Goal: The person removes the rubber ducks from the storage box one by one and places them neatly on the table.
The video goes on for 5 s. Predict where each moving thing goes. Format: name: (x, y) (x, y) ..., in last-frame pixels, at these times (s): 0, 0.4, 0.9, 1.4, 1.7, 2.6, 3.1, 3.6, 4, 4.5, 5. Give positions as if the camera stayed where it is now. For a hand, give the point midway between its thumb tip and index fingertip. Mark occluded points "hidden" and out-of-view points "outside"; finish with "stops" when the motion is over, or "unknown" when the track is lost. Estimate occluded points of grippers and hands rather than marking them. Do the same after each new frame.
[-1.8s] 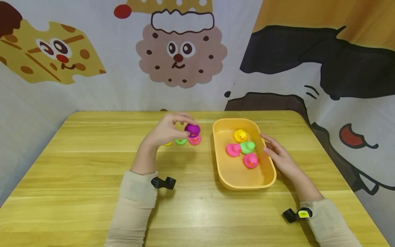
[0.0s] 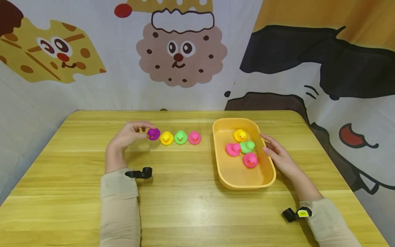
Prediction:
left hand: (152, 133) (152, 135) (153, 137) (154, 138) (153, 137) (167, 119) (190, 122) (221, 137) (235, 150) (244, 161) (248, 163)

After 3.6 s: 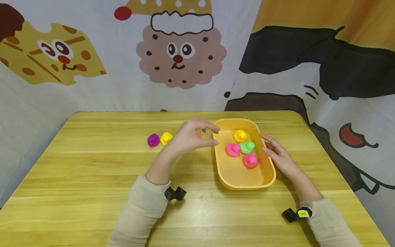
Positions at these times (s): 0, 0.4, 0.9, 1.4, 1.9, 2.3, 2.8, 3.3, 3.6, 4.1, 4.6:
pink rubber duck: (250, 161) (250, 161) (250, 161) (250, 161) (250, 161) (251, 161) (251, 161) (250, 162) (250, 162) (251, 157) (251, 150)
left hand: (220, 138) (234, 150) (244, 161) (247, 163) (253, 162) (256, 160) (256, 161) (255, 162) (256, 163) (256, 159) (256, 151)

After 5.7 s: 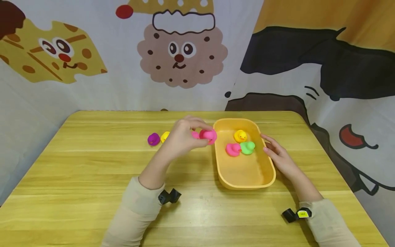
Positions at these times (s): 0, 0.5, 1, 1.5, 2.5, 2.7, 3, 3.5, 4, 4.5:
pink rubber duck: (209, 136) (181, 135) (157, 128) (144, 130) (138, 135) (139, 136) (139, 138) stops
left hand: (213, 137) (183, 135) (157, 127) (144, 129) (137, 133) (138, 134) (138, 135) (138, 137) (137, 137) (140, 129)

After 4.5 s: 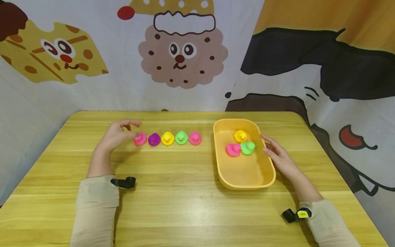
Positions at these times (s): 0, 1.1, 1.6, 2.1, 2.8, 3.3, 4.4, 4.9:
left hand: (141, 129) (176, 127) (198, 134) (217, 141) (235, 142) (238, 142) (240, 149) (240, 148)

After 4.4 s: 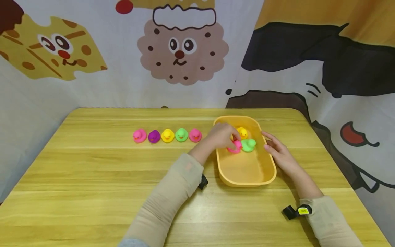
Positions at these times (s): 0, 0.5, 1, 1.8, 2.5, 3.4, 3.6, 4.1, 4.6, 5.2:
pink rubber duck: (235, 147) (236, 146) (235, 141) (226, 132) (209, 132) (179, 132) (170, 129) (154, 125) (140, 124) (129, 127)
left hand: (241, 146) (241, 145) (241, 140) (232, 133) (213, 133) (181, 133) (172, 130) (155, 125) (140, 123) (130, 125)

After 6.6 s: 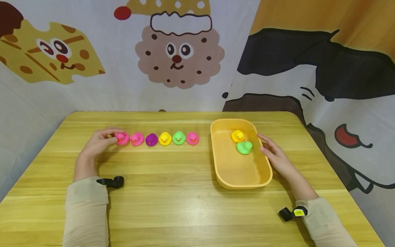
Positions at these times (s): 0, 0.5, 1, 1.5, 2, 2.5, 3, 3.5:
left hand: (121, 135) (123, 137) (122, 136) (122, 130) (134, 123) (151, 121) (171, 126) (191, 135)

